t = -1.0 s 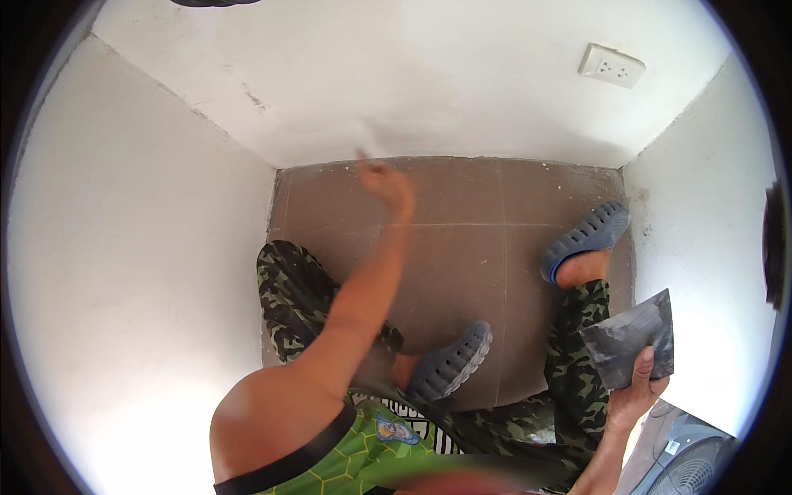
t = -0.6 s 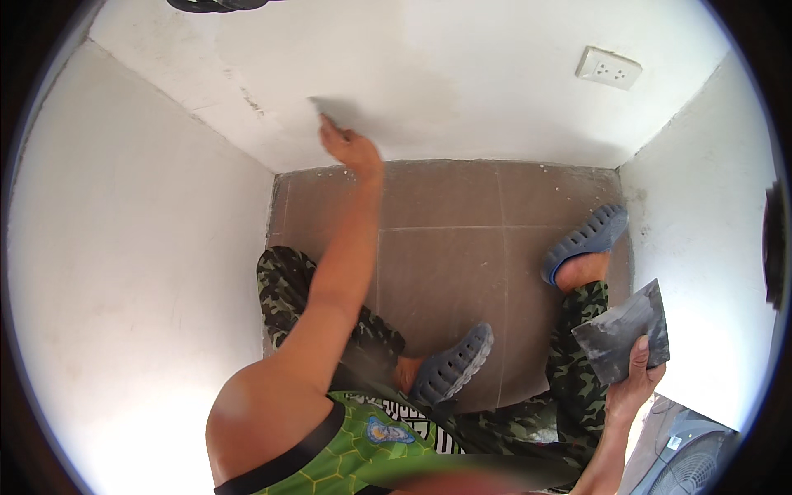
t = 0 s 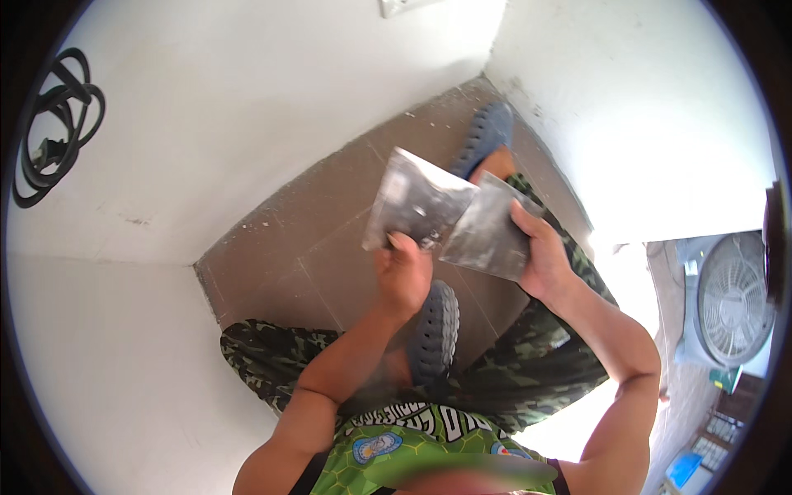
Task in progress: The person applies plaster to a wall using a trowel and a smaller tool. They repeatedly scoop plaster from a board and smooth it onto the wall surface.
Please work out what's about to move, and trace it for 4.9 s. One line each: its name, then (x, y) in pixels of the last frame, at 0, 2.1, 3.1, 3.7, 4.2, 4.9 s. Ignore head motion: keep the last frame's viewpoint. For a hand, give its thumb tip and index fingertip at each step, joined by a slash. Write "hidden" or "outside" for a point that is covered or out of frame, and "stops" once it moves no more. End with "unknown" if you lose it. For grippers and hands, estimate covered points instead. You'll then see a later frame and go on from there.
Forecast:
steel plastering scraper with white plaster spots: (417, 205) (308, 226) (403, 206) (428, 208) (358, 229) (380, 302)
dark steel plastering scraper with grey smear: (493, 229) (608, 290) (657, 319) (465, 243) (442, 287) (451, 238)
left hand: (403, 234)/(415, 202) (308, 227)/(284, 194) (405, 238)/(387, 195) (398, 223)/(420, 209) (325, 235)/(338, 224) (372, 312)/(367, 289)
right hand: (520, 203)/(500, 205) (614, 302)/(619, 301) (672, 326)/(674, 320) (477, 282)/(463, 255) (466, 254)/(458, 252) (470, 228)/(451, 221)

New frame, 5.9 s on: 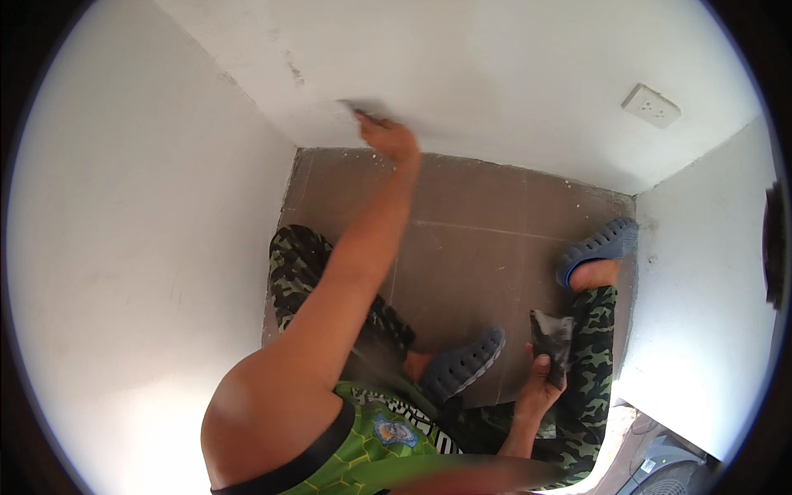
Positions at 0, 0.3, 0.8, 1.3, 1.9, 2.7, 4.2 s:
steel plastering scraper with white plaster spots: (363, 113) (329, 133) (488, 127) (327, 125) (532, 153) (382, 134) (468, 137)
dark steel plastering scraper with grey smear: (551, 344) (581, 361) (599, 366) (597, 365) (606, 370) (601, 363) (610, 369)
left hand: (377, 119)/(359, 112) (343, 137)/(325, 128) (497, 137)/(475, 120) (339, 133)/(322, 125) (527, 176)/(523, 145) (388, 156)/(368, 141) (481, 147)/(459, 133)
right hand: (544, 358)/(546, 339) (576, 371)/(584, 354) (596, 377)/(600, 360) (594, 375)/(596, 360) (607, 378)/(607, 363) (598, 371)/(601, 355) (608, 378)/(611, 361)

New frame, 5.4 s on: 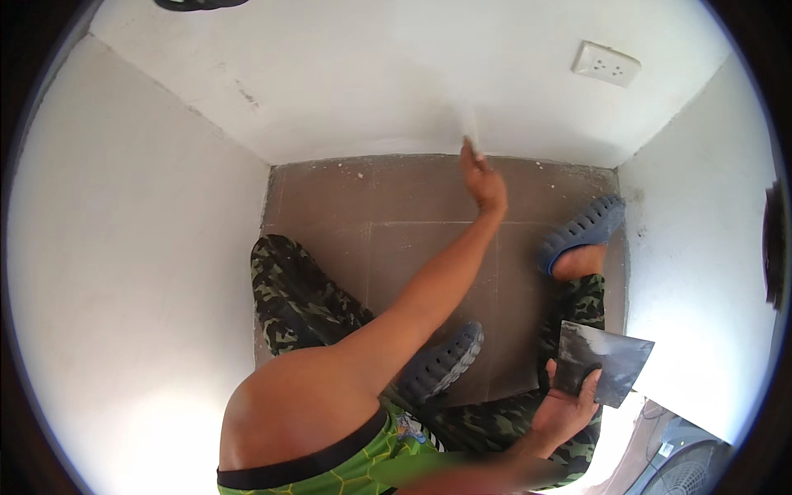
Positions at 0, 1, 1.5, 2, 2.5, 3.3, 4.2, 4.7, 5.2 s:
steel plastering scraper with white plaster spots: (473, 139) (338, 155) (363, 141) (355, 139) (373, 162) (385, 157) (340, 170) (360, 126) (359, 165)
dark steel plastering scraper with grey smear: (601, 363) (592, 355) (591, 357) (598, 356) (549, 250) (557, 186) (552, 206) (539, 201) (562, 208)
left hand: (478, 156)/(459, 142) (330, 148)/(332, 149) (361, 136)/(360, 134) (372, 143)/(357, 136) (382, 169)/(366, 163) (393, 162)/(373, 149) (356, 171)/(353, 168) (376, 134)/(350, 123) (361, 165)/(348, 159)
right hand: (600, 372)/(604, 355) (584, 363)/(587, 348) (582, 365)/(585, 351) (591, 364)/(592, 350) (558, 256)/(546, 247) (561, 195)/(548, 188) (565, 207)/(556, 197) (548, 206)/(545, 193) (570, 208)/(568, 198)

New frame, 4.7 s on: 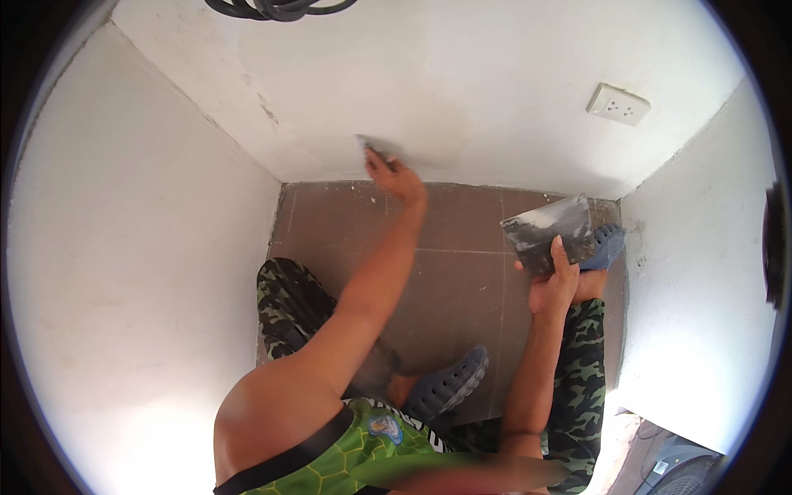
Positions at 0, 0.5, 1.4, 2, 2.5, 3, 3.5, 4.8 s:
steel plastering scraper with white plaster spots: (375, 151) (371, 189) (327, 191) (440, 180) (436, 243) (358, 243) (387, 276) (374, 262)
dark steel plastering scraper with grey smear: (549, 235) (569, 241) (581, 244) (575, 244) (483, 234) (408, 248) (392, 204) (293, 253)
left hand: (390, 160)/(365, 147) (373, 189)/(360, 182) (332, 190)/(322, 187) (438, 187)/(436, 182) (420, 257)/(440, 233) (327, 223)/(353, 218) (339, 268)/(374, 252) (296, 262)/(296, 244)
right hand: (558, 240)/(554, 227) (577, 243)/(575, 232) (590, 246)/(588, 236) (583, 246)/(575, 238) (502, 227)/(485, 222) (420, 278)/(406, 236) (416, 238)/(393, 233) (410, 239)/(392, 239)

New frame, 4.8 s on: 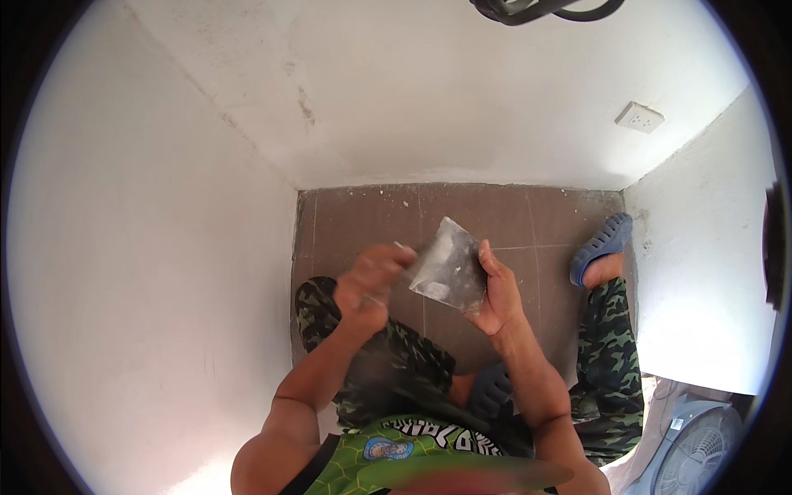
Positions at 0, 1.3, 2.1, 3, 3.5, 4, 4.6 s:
steel plastering scraper with white plaster spots: (449, 266) (459, 192) (445, 179) (393, 229) (398, 264) (390, 209) (356, 188)
dark steel plastering scraper with grey smear: (390, 266) (301, 265) (307, 264) (332, 258) (325, 255) (310, 270) (309, 267)
left hand: (392, 276)/(395, 256) (285, 275)/(284, 261) (290, 271)/(288, 260) (311, 260)/(314, 249) (314, 274)/(315, 262) (291, 281)/(292, 269) (290, 277)/(291, 269)
right hand: (486, 240)/(463, 242) (462, 188)/(461, 187) (442, 180)/(447, 177) (391, 251)/(390, 228) (425, 252)/(408, 250) (391, 212)/(388, 205) (353, 182)/(356, 178)

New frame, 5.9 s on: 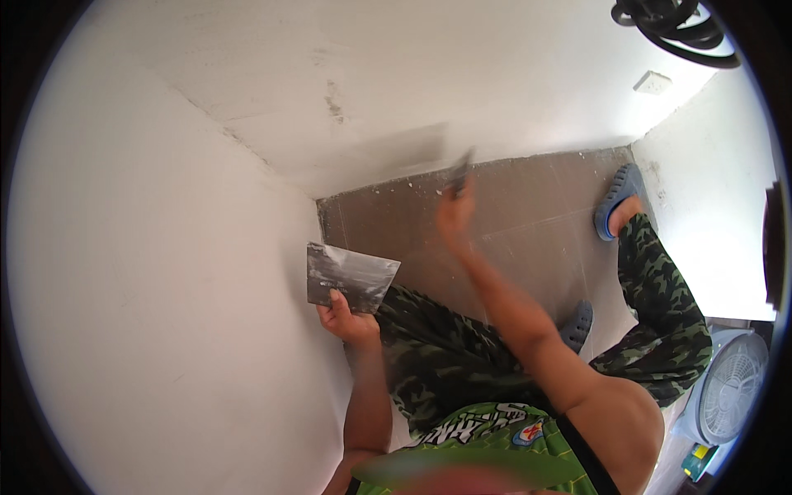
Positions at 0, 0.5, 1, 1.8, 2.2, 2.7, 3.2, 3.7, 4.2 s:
steel plastering scraper with white plaster spots: (460, 172) (441, 157) (409, 198) (516, 219) (482, 148) (503, 149) (370, 178) (514, 143) (364, 173)
dark steel plastering scraper with grey smear: (350, 277) (350, 275) (355, 269) (439, 247) (381, 293) (366, 289) (361, 290) stops
left hand: (333, 292)/(328, 279) (333, 291)/(328, 278) (339, 276)/(336, 262) (416, 273)/(418, 262) (354, 302)/(352, 291) (343, 299)/(344, 285) (338, 301)/(339, 288) stops
right hand: (447, 190)/(462, 172) (423, 174)/(445, 157) (406, 223)/(394, 204) (527, 222)/(503, 212) (471, 164)/(484, 145) (487, 166)/(500, 148) (356, 196)/(379, 172) (497, 162)/(512, 141) (361, 202)/(376, 173)

